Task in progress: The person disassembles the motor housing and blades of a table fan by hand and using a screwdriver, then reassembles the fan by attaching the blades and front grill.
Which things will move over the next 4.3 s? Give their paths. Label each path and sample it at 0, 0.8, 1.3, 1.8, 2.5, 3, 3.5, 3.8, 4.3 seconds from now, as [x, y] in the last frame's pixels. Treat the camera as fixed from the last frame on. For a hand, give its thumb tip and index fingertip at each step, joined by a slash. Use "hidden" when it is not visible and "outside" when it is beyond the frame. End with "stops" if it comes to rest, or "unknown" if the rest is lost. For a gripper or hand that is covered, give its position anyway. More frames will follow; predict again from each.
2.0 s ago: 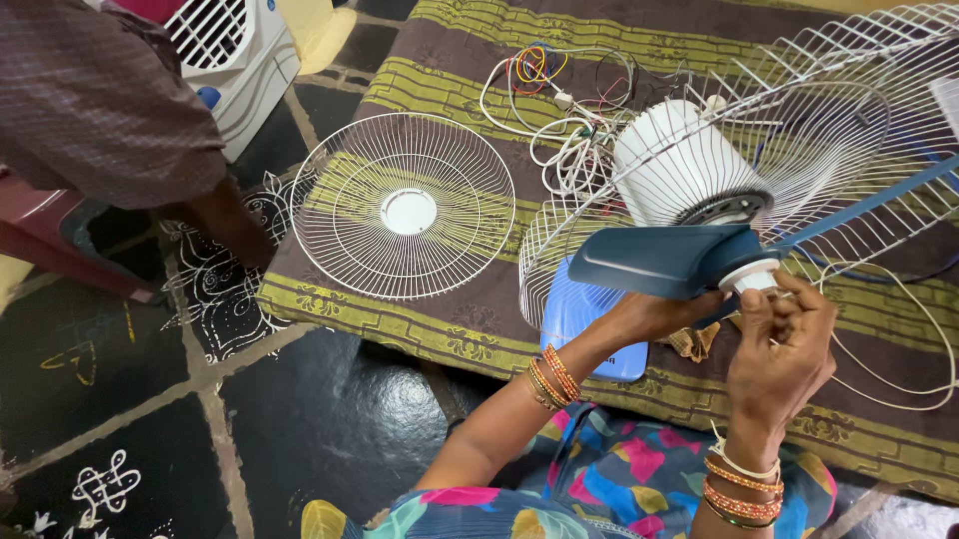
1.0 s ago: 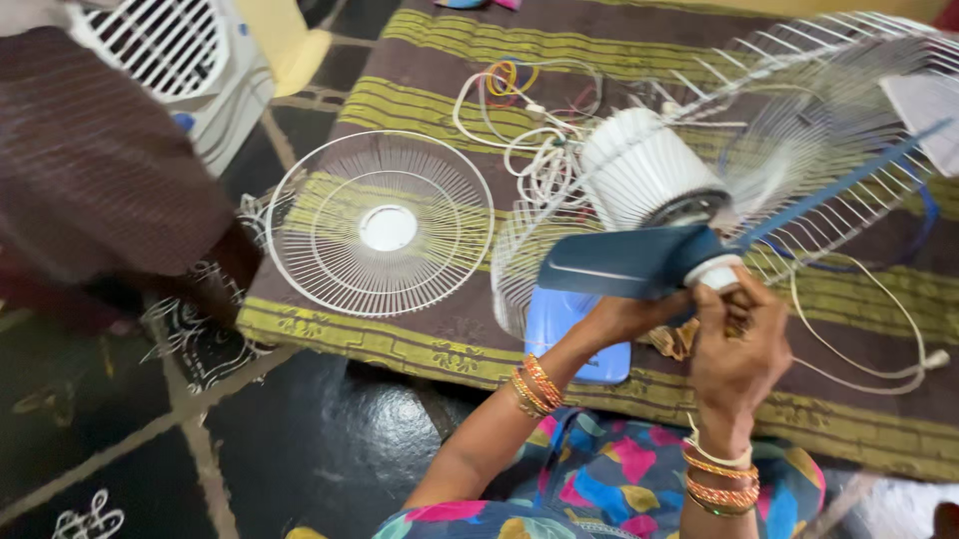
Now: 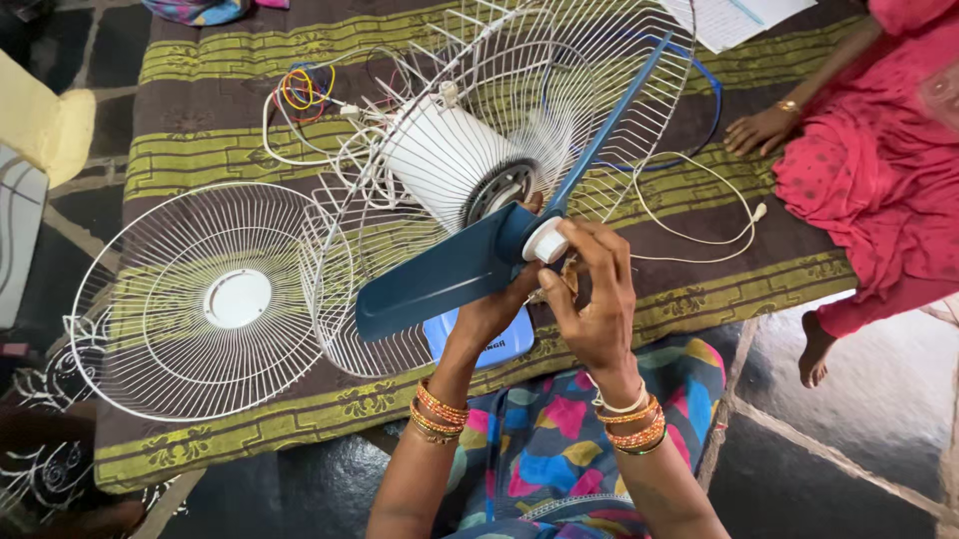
right hand: [551, 268]/[565, 232] [541, 257]/[565, 230] [539, 260]/[572, 222] [537, 263]/[567, 226] [535, 262]/[558, 232] [537, 256]/[561, 230] [538, 263]/[537, 236] [530, 267]/[564, 228] [540, 267]/[554, 234]

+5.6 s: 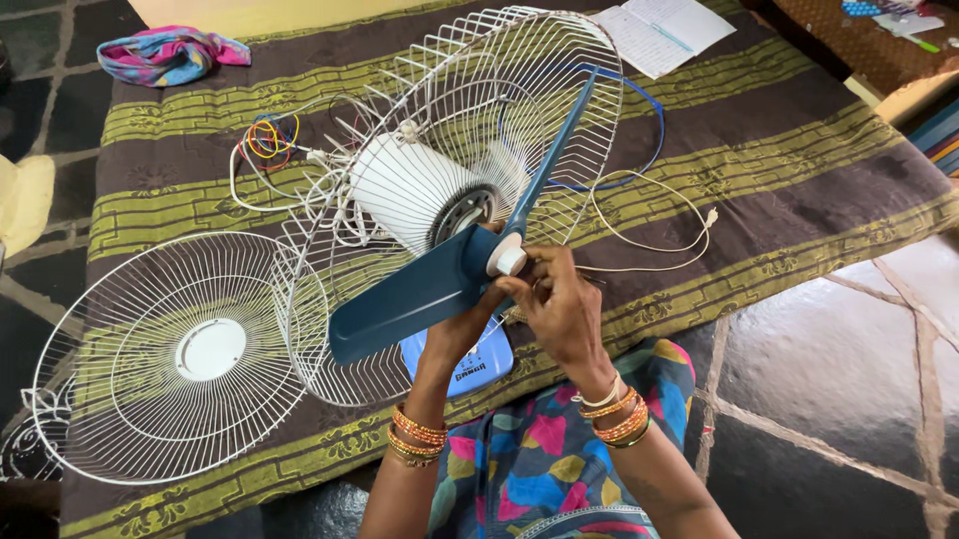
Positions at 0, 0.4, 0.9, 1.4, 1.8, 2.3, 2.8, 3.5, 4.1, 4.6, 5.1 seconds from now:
right hand: [500, 281]/[527, 251] [504, 275]/[523, 245] [491, 275]/[525, 249] [506, 273]/[515, 246] [488, 280]/[517, 245] [510, 284]/[508, 261] [498, 271]/[523, 245] stops

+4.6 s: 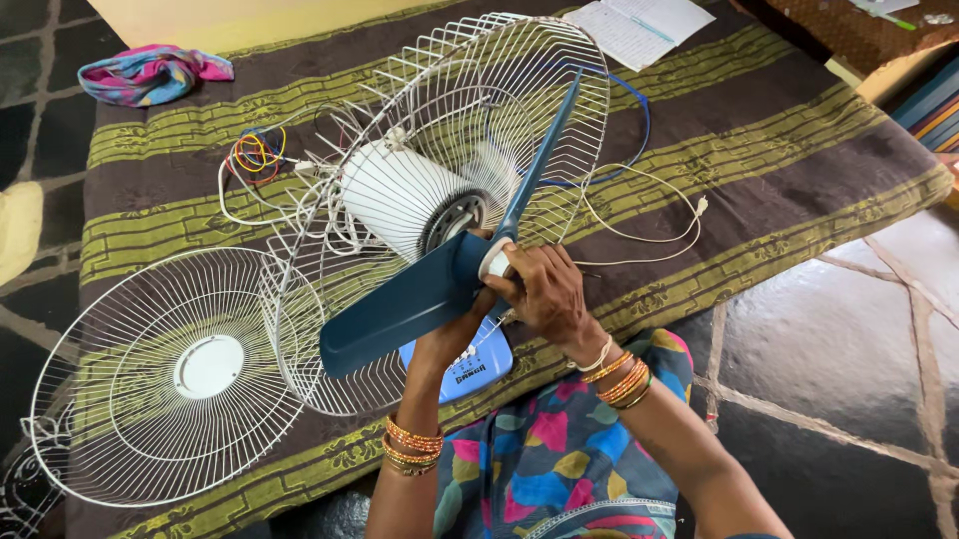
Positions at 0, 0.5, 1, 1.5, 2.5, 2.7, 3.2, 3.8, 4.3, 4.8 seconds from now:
white blade cap nut: [498, 262] [499, 259] [518, 250] [513, 252] [496, 272] [489, 279] [492, 271] stops
dark teal three-blade fan propeller: [470, 256] [473, 252] [494, 244] [490, 244] [472, 265] [468, 270] [468, 261] [470, 268] stops
left hand: [501, 284]/[483, 242] [497, 286]/[483, 245] [510, 285]/[493, 252] [509, 281]/[486, 245] [489, 303]/[480, 276] [491, 306]/[482, 279] [487, 297]/[471, 262] [489, 302]/[476, 260] [490, 303]/[480, 257] [497, 300]/[480, 249]
right hand: [486, 278]/[511, 250] [491, 288]/[510, 251] [510, 262]/[532, 241] [504, 270]/[528, 248] [486, 288]/[505, 263] [481, 298]/[501, 277] [480, 297]/[506, 259] [486, 293]/[503, 268] [489, 301]/[507, 267] [485, 291]/[512, 268]

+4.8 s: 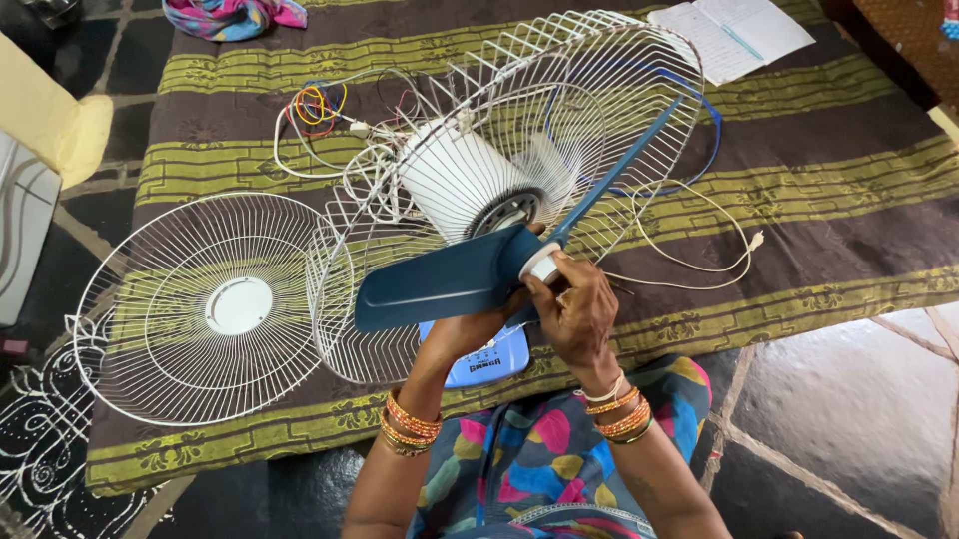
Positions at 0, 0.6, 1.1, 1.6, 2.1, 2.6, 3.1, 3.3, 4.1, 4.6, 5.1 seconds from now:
white blade cap nut: [542, 265] [543, 255] [509, 254] [503, 262] [509, 264] [505, 254] [507, 254] [512, 247] [536, 253] [511, 268] [511, 268]
dark teal three-blade fan propeller: [517, 253] [516, 246] [483, 242] [474, 251] [481, 250] [485, 242] [473, 238] [484, 232] [514, 237] [490, 252] [490, 252]
left hand: [536, 289]/[529, 234] [531, 281]/[522, 252] [523, 283]/[511, 225] [511, 289]/[507, 229] [514, 291]/[508, 231] [519, 279]/[516, 232] [502, 280]/[492, 255] [508, 276]/[503, 255] [522, 276]/[514, 247] [481, 339]/[447, 289] [430, 377]/[412, 347]
right hand: [525, 278]/[559, 260] [544, 257]/[562, 247] [508, 269]/[537, 249] [497, 285]/[533, 259] [502, 291]/[538, 260] [500, 272]/[535, 247] [505, 281]/[541, 248] [505, 274]/[540, 247] [520, 263]/[554, 242] [601, 300]/[609, 289] [527, 307]/[526, 285]

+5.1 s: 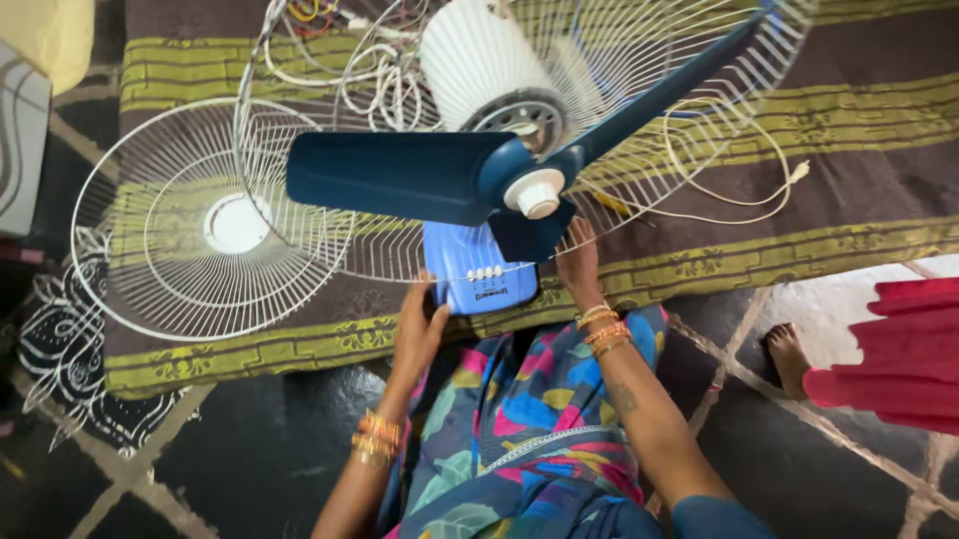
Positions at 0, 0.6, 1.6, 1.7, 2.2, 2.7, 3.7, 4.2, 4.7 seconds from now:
small tan cleaning rag: [566, 237] [501, 300] hidden hidden [459, 288] [493, 276] [558, 254] [493, 251] [470, 264]
left hand: [446, 307]/[428, 276] [432, 283]/[433, 258] [454, 227]/[453, 220] [455, 228]/[454, 222] [453, 302]/[447, 271] [447, 239]/[448, 226] [476, 296]/[441, 261] [484, 305]/[443, 260] [482, 308]/[443, 262]
right hand: [550, 239]/[551, 215] [519, 319]/[497, 300] [513, 308]/[511, 282] [513, 305]/[511, 280] [511, 303]/[510, 278] [513, 304]/[509, 277] [540, 256]/[547, 234] [501, 259]/[482, 240] [474, 270]/[457, 256]

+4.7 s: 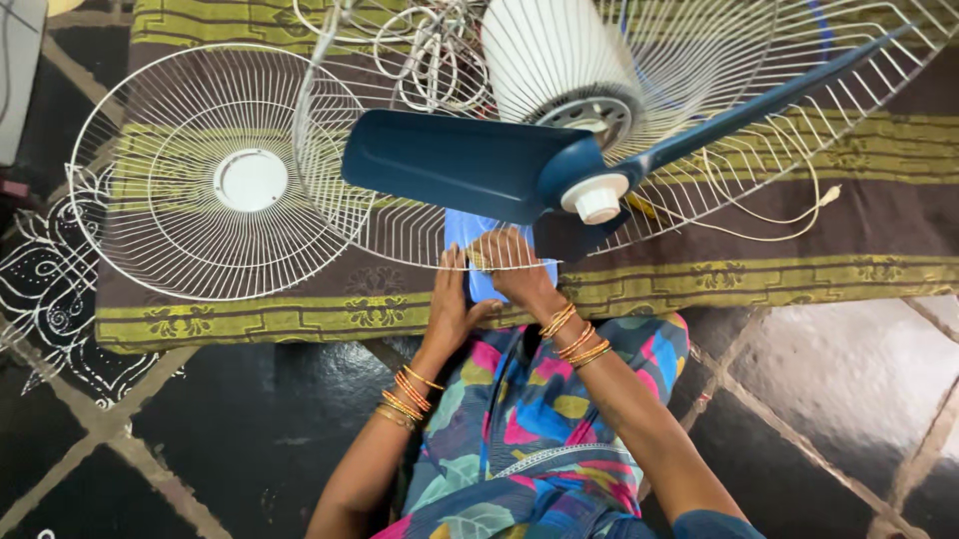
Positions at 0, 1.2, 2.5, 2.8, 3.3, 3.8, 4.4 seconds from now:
small tan cleaning rag: [489, 255] [542, 250] hidden hidden [551, 296] [506, 313] hidden
left hand: [497, 303]/[462, 250] [516, 303]/[460, 240] [517, 318]/[489, 256] [516, 316]/[475, 250] [513, 315]/[462, 243] [492, 311]/[487, 297] [470, 230]/[473, 208]
right hand: [492, 262]/[477, 245] [557, 264]/[551, 249] [545, 210]/[552, 193] [552, 235]/[559, 216] [557, 302]/[562, 280] [525, 322]/[516, 299] [521, 305]/[542, 260]

